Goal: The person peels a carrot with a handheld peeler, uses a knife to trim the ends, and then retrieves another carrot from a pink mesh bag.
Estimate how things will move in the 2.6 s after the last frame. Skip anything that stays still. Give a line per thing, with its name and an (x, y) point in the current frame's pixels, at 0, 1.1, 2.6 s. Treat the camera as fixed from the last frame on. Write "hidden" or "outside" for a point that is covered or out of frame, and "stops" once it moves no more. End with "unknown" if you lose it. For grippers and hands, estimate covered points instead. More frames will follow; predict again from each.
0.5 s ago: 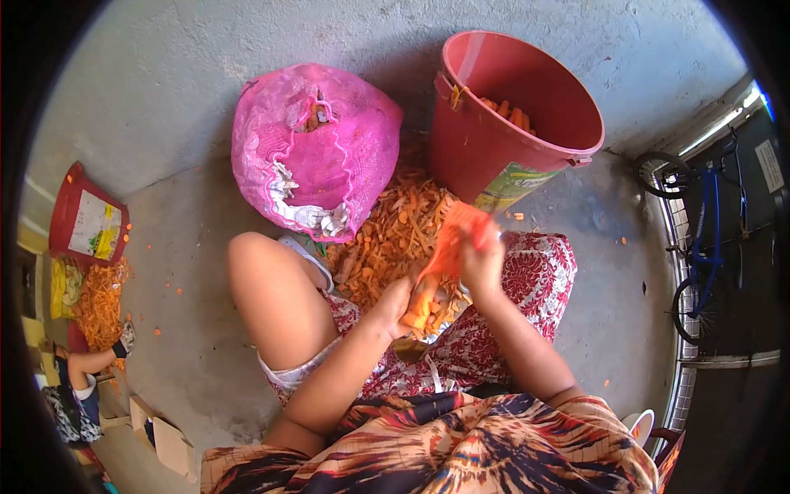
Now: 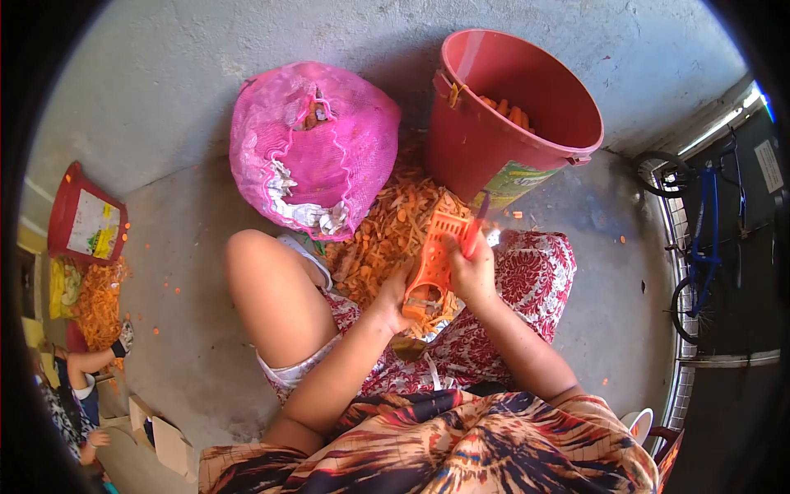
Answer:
red-handled knife: (474, 228) (471, 238) (469, 246)

